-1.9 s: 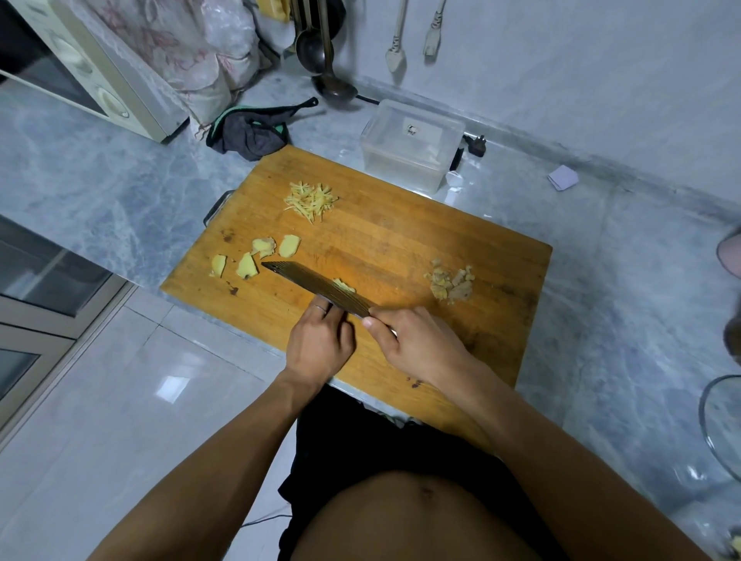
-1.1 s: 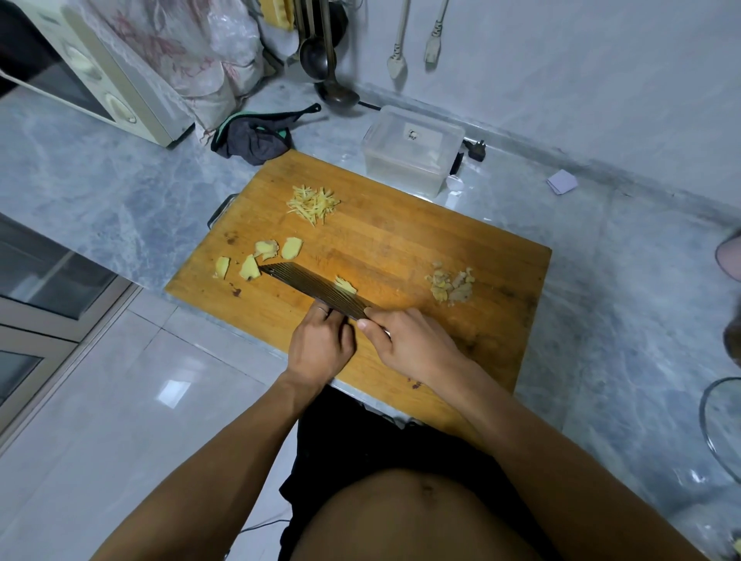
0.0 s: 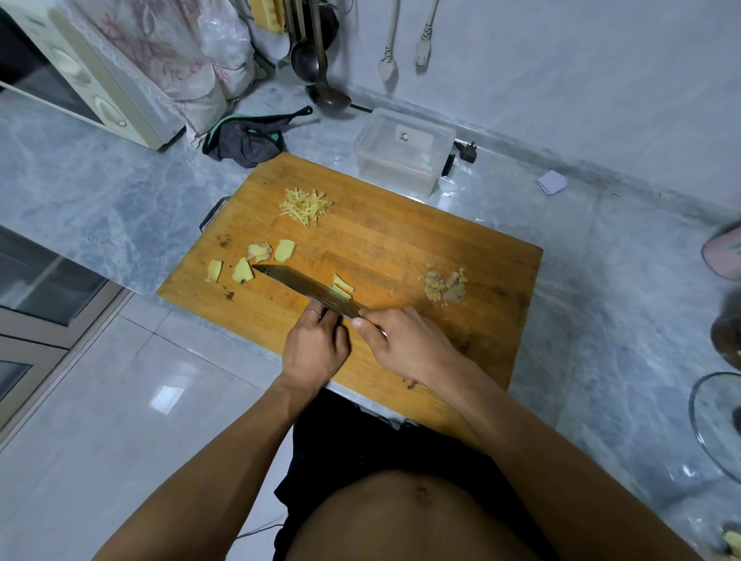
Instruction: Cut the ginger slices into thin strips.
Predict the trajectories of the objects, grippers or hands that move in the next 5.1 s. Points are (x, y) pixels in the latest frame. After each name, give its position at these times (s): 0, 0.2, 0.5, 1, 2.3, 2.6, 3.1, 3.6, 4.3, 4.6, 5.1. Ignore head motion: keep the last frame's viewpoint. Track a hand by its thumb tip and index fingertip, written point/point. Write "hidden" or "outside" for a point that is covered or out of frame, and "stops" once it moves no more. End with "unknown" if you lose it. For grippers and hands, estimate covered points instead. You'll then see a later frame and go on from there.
right hand: (357, 317)/(362, 320) (355, 315)/(362, 319) (360, 319)/(367, 321) (355, 321)/(360, 317) (355, 319)/(363, 322) (355, 318)/(362, 322) (357, 319)/(361, 317) (359, 319)/(360, 314) (359, 317)/(358, 314) (356, 316)/(355, 311) (357, 316)/(364, 336)

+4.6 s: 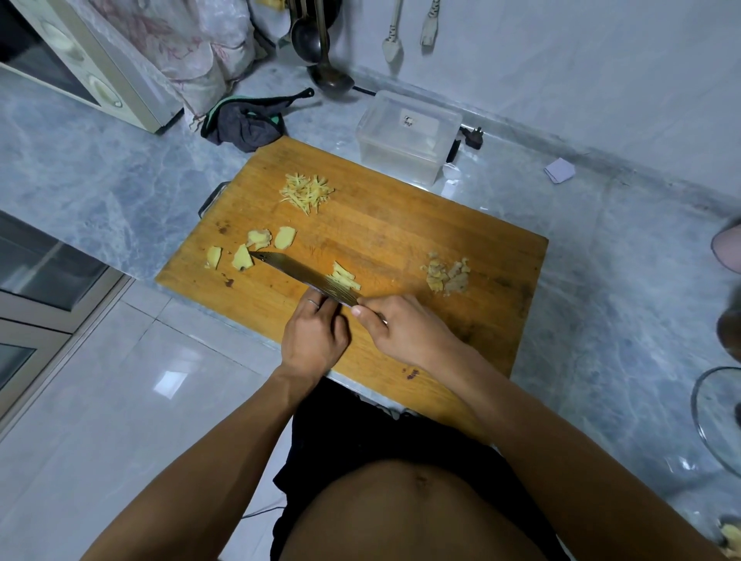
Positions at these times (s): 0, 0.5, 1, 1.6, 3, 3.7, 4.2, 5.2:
right hand: (356, 305)/(355, 300) (357, 305)/(364, 326) (358, 305)/(379, 332) (358, 309)/(372, 336) (355, 305)/(357, 313) (356, 303)/(362, 321) (356, 305)/(363, 326) (352, 304)/(355, 316)

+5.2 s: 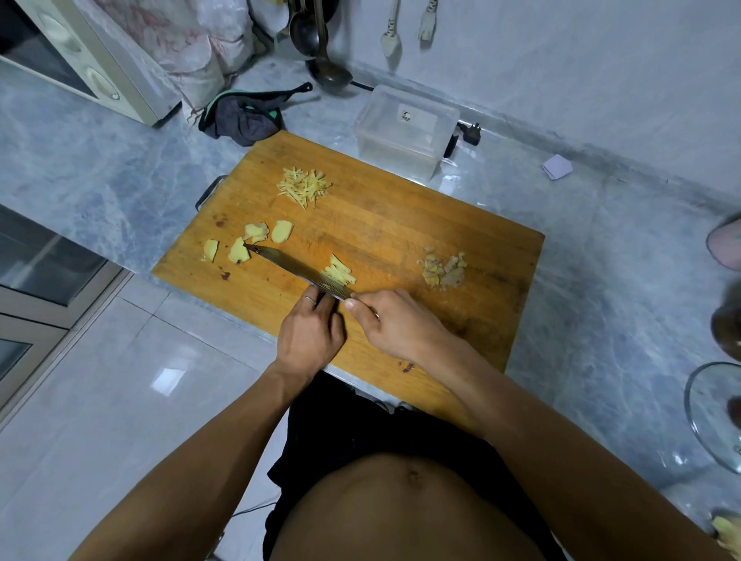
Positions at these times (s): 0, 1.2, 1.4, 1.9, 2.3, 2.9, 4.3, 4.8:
dark patterned kitchen knife: (313, 275) (311, 276) (311, 276) (313, 274) (313, 272) (312, 271) (312, 273) (323, 262)
left hand: (331, 311)/(330, 314) (329, 311)/(330, 315) (330, 311)/(330, 318) (329, 312)/(331, 313) (330, 310)/(333, 309) (330, 310)/(335, 304) (330, 309)/(333, 311) (330, 307)/(334, 293)
right hand: (348, 297)/(351, 309) (347, 297)/(352, 311) (347, 299)/(351, 310) (350, 298)/(367, 325) (350, 297)/(378, 321) (353, 299)/(381, 323) (348, 298)/(368, 326) (362, 287)/(390, 316)

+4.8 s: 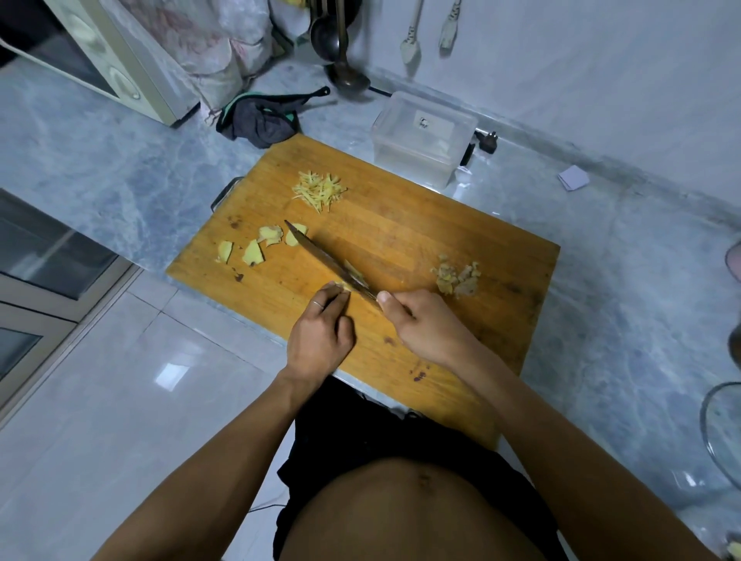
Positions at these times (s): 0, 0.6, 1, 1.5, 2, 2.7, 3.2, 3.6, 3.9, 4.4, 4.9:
dark patterned kitchen knife: (339, 268) (337, 273) (337, 272) (331, 270) (333, 271) (336, 270) (357, 252) (366, 297) (366, 311) (388, 259) (384, 251)
left hand: (342, 313)/(346, 299) (336, 308)/(337, 292) (340, 317)/(341, 296) (340, 314)/(339, 293) (340, 316)/(338, 294) (339, 313)/(340, 295) (306, 280)/(310, 266) (338, 267)/(340, 249) (370, 272)/(370, 271) (312, 251)/(316, 256) (340, 268)/(348, 270)
right hand: (377, 294)/(404, 325) (377, 303)/(409, 328) (377, 303)/(407, 327) (368, 300)/(397, 327) (374, 300)/(405, 324) (379, 305)/(405, 332) (401, 283)/(426, 313) (393, 328)/(398, 294) (400, 354)/(407, 318) (419, 296)/(426, 278) (420, 293)/(416, 295)

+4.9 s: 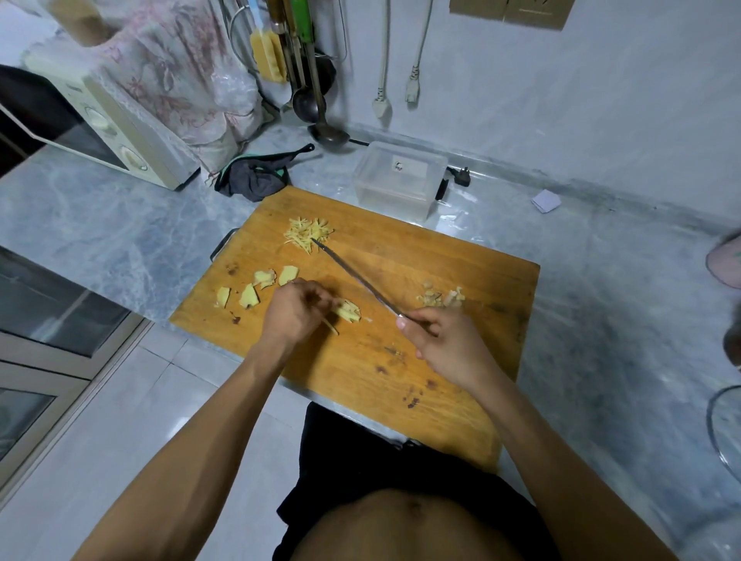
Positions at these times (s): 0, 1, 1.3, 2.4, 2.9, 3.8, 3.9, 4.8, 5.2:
dark patterned kitchen knife: (364, 282) (326, 310) stops
ginger slice cut into strips: (346, 311) (337, 309) (337, 310) (335, 310) stops
left hand: (329, 302)/(336, 304) (335, 351)/(330, 332) stops
right hand: (400, 318)/(397, 321) (358, 328)/(386, 356) (361, 331)/(387, 360) (359, 338)/(383, 367) (359, 338)/(381, 370) (360, 336)/(380, 367) (362, 338)/(386, 365) (357, 339)/(376, 368) (365, 341)/(388, 365)

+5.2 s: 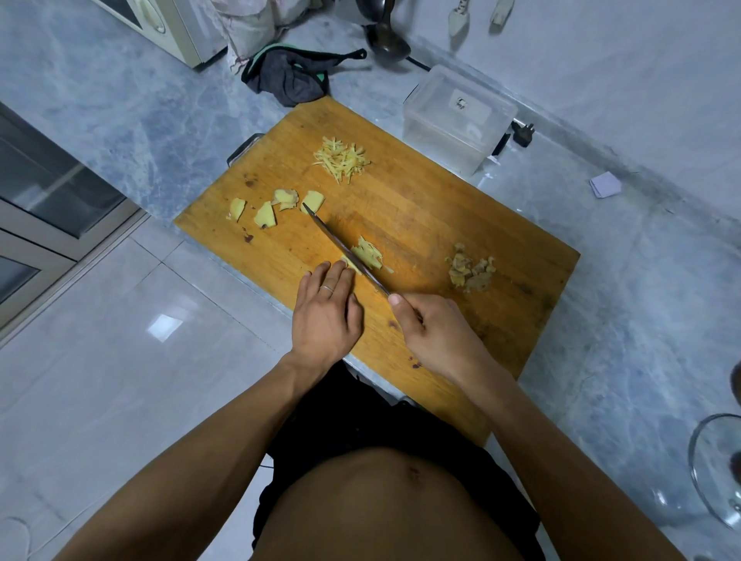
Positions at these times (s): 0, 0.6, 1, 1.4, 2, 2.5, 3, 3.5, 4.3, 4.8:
dark patterned kitchen knife: (352, 256) (350, 255) (352, 258) (354, 257) (350, 257) (343, 258) (379, 250) (377, 282) (425, 243) (422, 229)
ginger slice cut into strips: (366, 254) (366, 254) (366, 257) (366, 256) (364, 256) (367, 256) (371, 261) (371, 261) (381, 266) (393, 266)
left hand: (351, 299)/(347, 274) (351, 298)/(348, 276) (351, 298)/(348, 276) (351, 298)/(348, 275) (350, 298)/(348, 277) (350, 296)/(351, 275) (335, 276)/(343, 265) (341, 239)/(342, 225) (347, 259)/(353, 257) (368, 265)/(384, 253)
right hand: (391, 296)/(412, 327) (384, 292)/(402, 325) (390, 294)/(411, 325) (393, 292)/(414, 325) (390, 295)/(413, 326) (379, 296)/(399, 328) (417, 280)/(438, 318) (407, 325)/(418, 290) (451, 290)/(459, 275) (450, 275)/(449, 275)

